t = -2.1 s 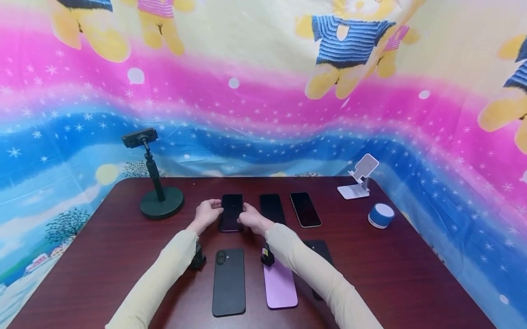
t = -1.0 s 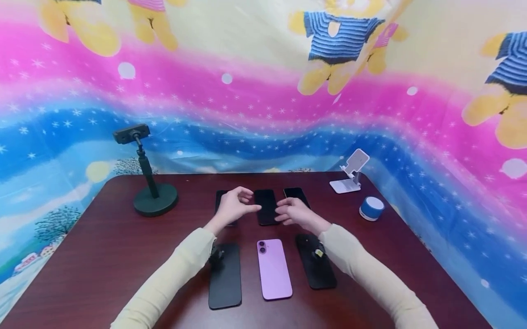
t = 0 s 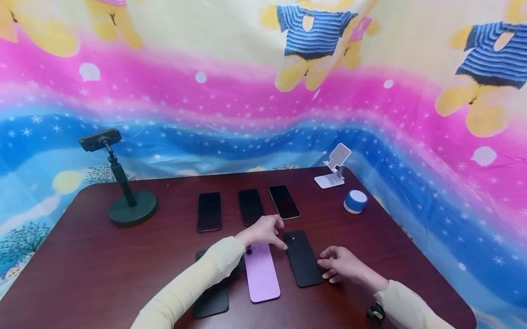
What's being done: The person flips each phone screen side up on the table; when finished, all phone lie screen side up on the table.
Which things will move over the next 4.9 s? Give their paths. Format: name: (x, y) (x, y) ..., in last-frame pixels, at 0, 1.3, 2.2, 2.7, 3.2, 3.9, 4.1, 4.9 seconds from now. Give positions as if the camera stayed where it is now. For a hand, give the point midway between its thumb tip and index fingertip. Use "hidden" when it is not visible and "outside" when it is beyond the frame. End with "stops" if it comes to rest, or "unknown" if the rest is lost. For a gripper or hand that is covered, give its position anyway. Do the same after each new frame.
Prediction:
left hand: (280, 238) (283, 237) (284, 235) (285, 234) (285, 234) (289, 234) (288, 234) (293, 232)
right hand: (314, 260) (313, 269) (308, 268) (303, 273) (303, 272) (303, 275) (303, 275) (299, 246)

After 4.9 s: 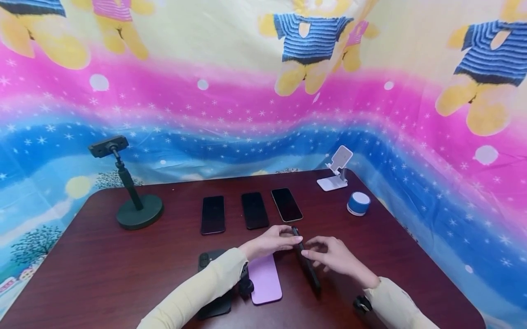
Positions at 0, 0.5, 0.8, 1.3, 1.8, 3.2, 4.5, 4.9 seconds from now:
left hand: (294, 234) (298, 232) (294, 235) (291, 239) (287, 241) (285, 244) (280, 241) (264, 234)
right hand: (300, 248) (303, 244) (311, 240) (317, 243) (316, 248) (313, 251) (312, 247) (289, 276)

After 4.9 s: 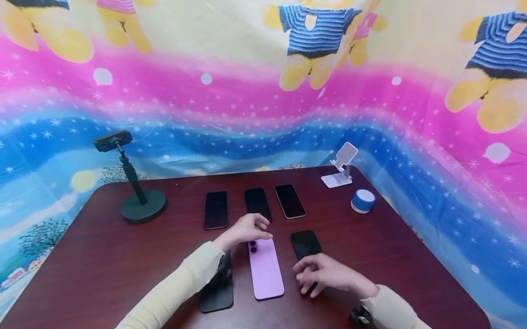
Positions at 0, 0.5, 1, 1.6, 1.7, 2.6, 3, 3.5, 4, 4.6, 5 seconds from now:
left hand: (266, 231) (249, 243) (249, 246) (249, 246) (250, 247) (252, 244) (254, 241) (258, 240) (258, 241) stops
right hand: (291, 273) (278, 287) (277, 289) (275, 288) (275, 288) (273, 286) (266, 282) (264, 283) (266, 282) (260, 283) (260, 284)

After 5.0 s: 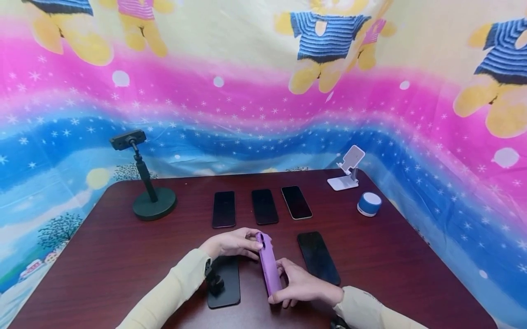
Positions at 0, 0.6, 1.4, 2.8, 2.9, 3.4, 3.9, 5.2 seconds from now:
left hand: (263, 243) (265, 242) (260, 239) (251, 244) (251, 244) (252, 244) (255, 243) (240, 234)
right hand: (267, 282) (268, 257) (272, 247) (280, 252) (280, 252) (280, 252) (281, 251) (253, 269)

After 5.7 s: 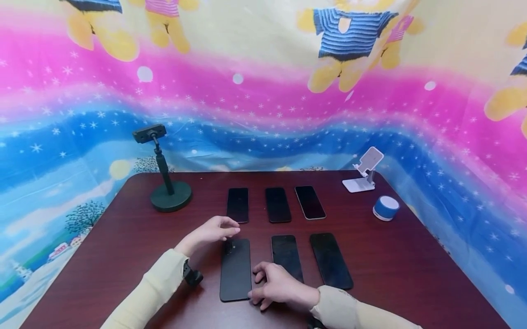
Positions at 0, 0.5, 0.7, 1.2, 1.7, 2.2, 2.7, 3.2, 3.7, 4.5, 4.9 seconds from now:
left hand: (235, 229) (228, 235) (228, 236) (229, 237) (230, 238) (229, 240) (230, 240) (232, 238) stops
right hand: (245, 284) (243, 287) (243, 285) (242, 284) (242, 284) (241, 284) (238, 282) (233, 274) stops

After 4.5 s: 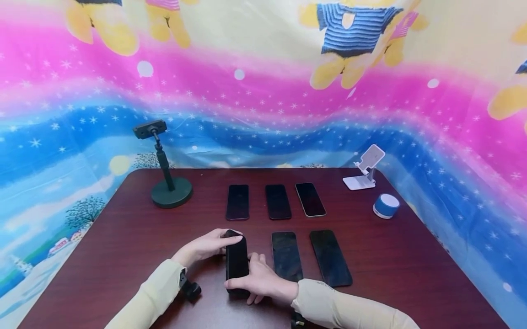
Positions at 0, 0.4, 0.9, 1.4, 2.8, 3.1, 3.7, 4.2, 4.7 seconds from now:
left hand: (238, 237) (237, 234) (237, 234) (236, 222) (233, 218) (231, 220) (227, 223) (225, 227) (223, 230)
right hand: (232, 271) (231, 270) (231, 267) (230, 265) (232, 243) (240, 241) (244, 242) (244, 249) (244, 254)

